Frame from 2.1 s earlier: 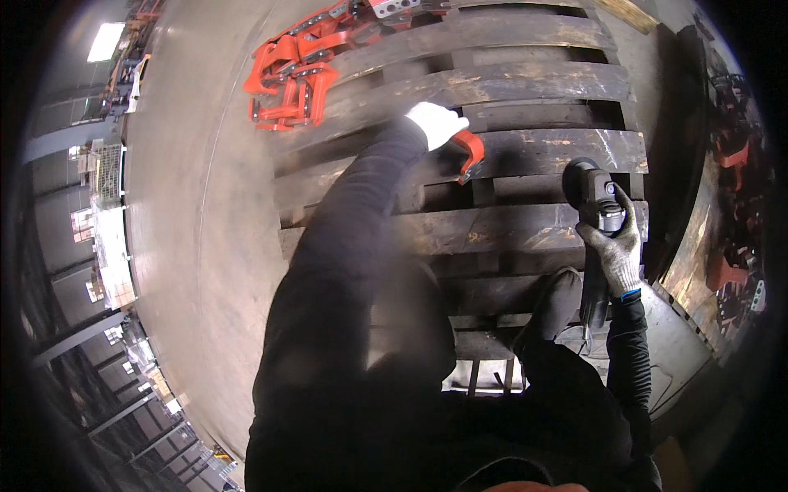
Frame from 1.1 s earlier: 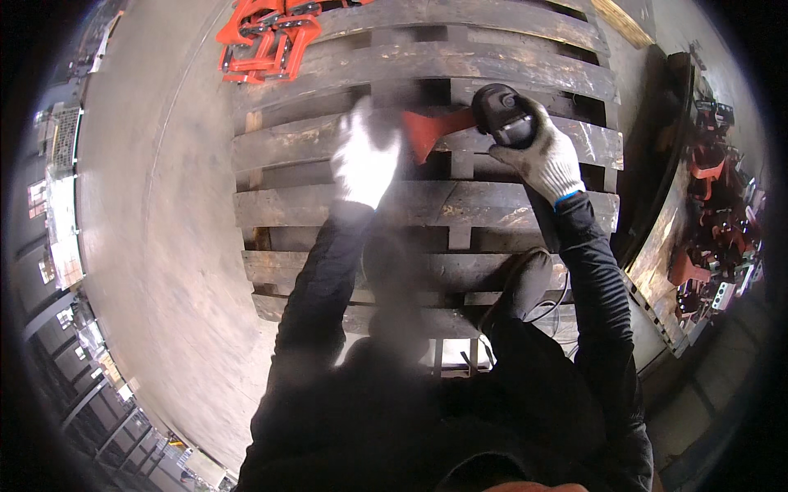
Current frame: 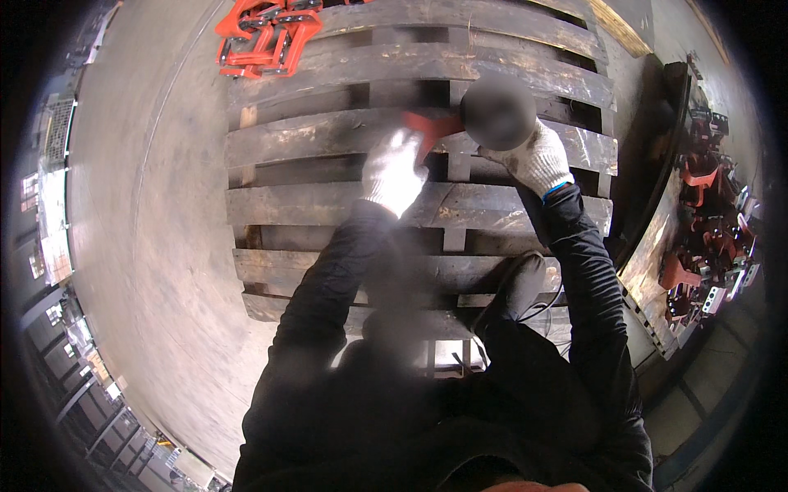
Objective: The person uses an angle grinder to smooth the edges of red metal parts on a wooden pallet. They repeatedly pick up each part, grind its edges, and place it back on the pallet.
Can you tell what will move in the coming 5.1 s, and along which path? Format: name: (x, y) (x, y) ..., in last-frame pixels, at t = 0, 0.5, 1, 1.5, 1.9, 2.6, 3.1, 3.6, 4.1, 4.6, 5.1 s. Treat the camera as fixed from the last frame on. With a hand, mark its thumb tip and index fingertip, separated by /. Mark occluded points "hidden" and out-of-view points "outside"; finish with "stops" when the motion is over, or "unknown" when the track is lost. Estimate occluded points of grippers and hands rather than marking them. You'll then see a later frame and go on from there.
black angle grinder: (510, 133) (562, 169) (564, 174) (554, 151) (533, 146) (535, 145) (577, 177) (575, 176) (548, 139) (574, 189) (563, 151)
red metal bracket: (431, 127) (462, 122) (465, 121) (478, 124) (451, 123) (453, 121) (481, 124) (476, 104) (458, 119) (475, 121) (479, 123)
left hand: (421, 167)/(414, 134) (447, 137)/(446, 115) (447, 128)/(445, 121) (462, 121)/(463, 96) (483, 190)/(475, 180) (448, 170)/(445, 143) (460, 132)/(463, 114) (460, 127)/(444, 97) (449, 138)/(437, 112) (459, 133)/(455, 118) (463, 137)/(459, 126)
right hand: (494, 145)/(506, 106) (544, 175)/(565, 147) (541, 186)/(569, 157) (531, 162)/(560, 126) (513, 159)/(539, 113) (514, 157)/(542, 110) (556, 177)/(586, 148) (568, 172)/(583, 147) (542, 147)/(537, 114) (557, 196)/(560, 159) (535, 167)/(558, 111)

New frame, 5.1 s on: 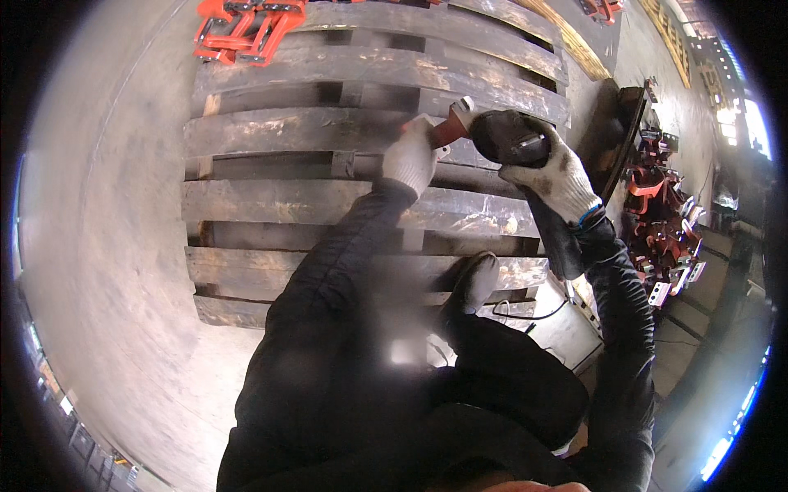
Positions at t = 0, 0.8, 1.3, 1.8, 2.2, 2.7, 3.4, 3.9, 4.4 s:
black angle grinder: (529, 162) (531, 156) (520, 139) (519, 133) (542, 144) (538, 167) (501, 172) (490, 182) (476, 181)
red metal bracket: (447, 130) (450, 131) (448, 132) (448, 132) (449, 131) (445, 131) (404, 194) (418, 195) (431, 194)
left hand: (430, 142)/(428, 132) (436, 142)/(427, 131) (443, 143)/(431, 132) (445, 146)/(430, 132) (445, 148)/(428, 126) (442, 148)/(428, 127) (388, 186)/(395, 189) (406, 181)/(407, 183) (416, 183)/(424, 185)
right hand: (505, 175)/(527, 127) (507, 168)/(526, 122) (497, 152)/(516, 106) (494, 147)/(513, 102) (523, 145)/(522, 122) (538, 169)/(524, 159) (483, 178)/(508, 141) (472, 185)/(494, 150) (462, 196)/(491, 152)

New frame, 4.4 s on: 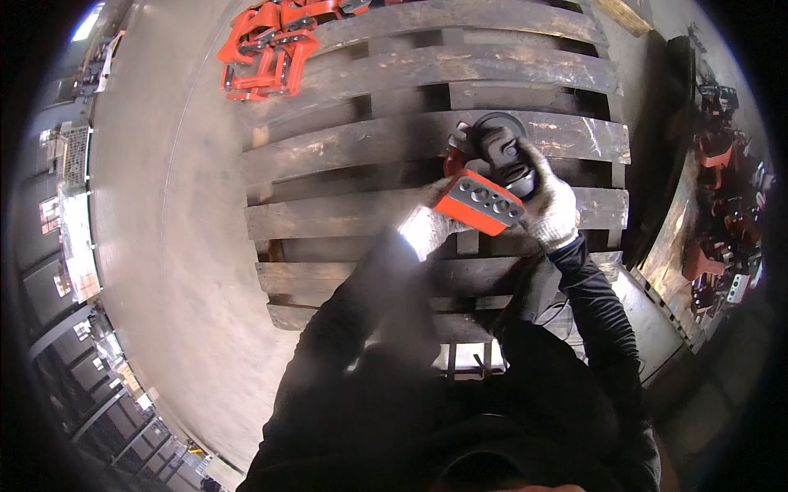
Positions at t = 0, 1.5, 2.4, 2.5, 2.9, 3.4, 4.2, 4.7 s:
black angle grinder: (513, 175) (503, 164) (502, 190) (511, 185) (515, 183) (524, 197) (491, 163) (504, 184)
red metal bracket: (472, 194) (468, 187) (408, 142) (409, 144) (420, 147) (418, 148) (429, 139) (415, 139)
left hand: (452, 186)/(465, 186) (445, 189)/(460, 182) (405, 141)/(402, 143) (404, 140)/(399, 141) (408, 144)/(416, 142) (393, 144)/(408, 138) (406, 142)/(424, 141) (382, 137)/(399, 135)
right hand: (501, 193)/(524, 139) (500, 204)/(513, 148) (489, 216)/(510, 151) (494, 210)/(518, 148) (499, 204)/(520, 148) (512, 208)/(528, 161) (477, 188)/(497, 126) (488, 206)/(510, 151)

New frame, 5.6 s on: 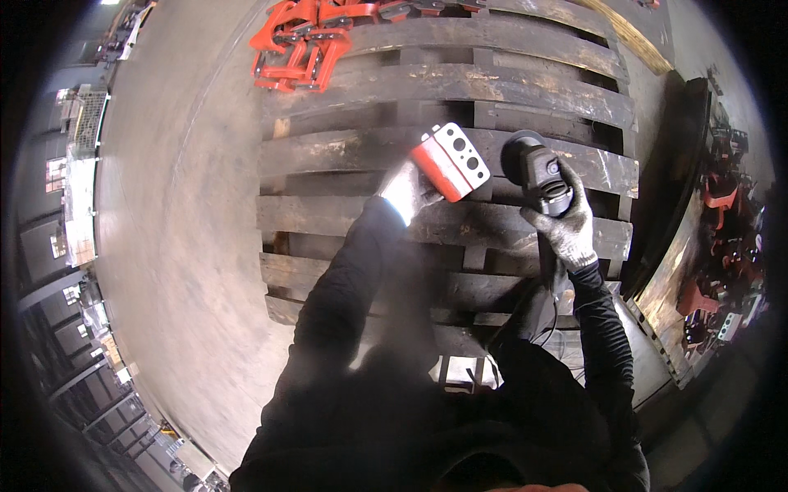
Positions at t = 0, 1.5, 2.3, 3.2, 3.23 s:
black angle grinder: (547, 194) (542, 177) (522, 189) (539, 190) (537, 195)
red metal bracket: (448, 164) (482, 133) (488, 129) stops
left hand: (423, 144)/(439, 146) (476, 149)/(449, 121) (481, 145)/(454, 116) (483, 147)/(461, 128) (481, 147)/(460, 129)
right hand: (528, 212)/(559, 165) (518, 171)/(529, 138) (511, 214)/(526, 169) (498, 154)/(512, 122) (497, 155)/(512, 122)

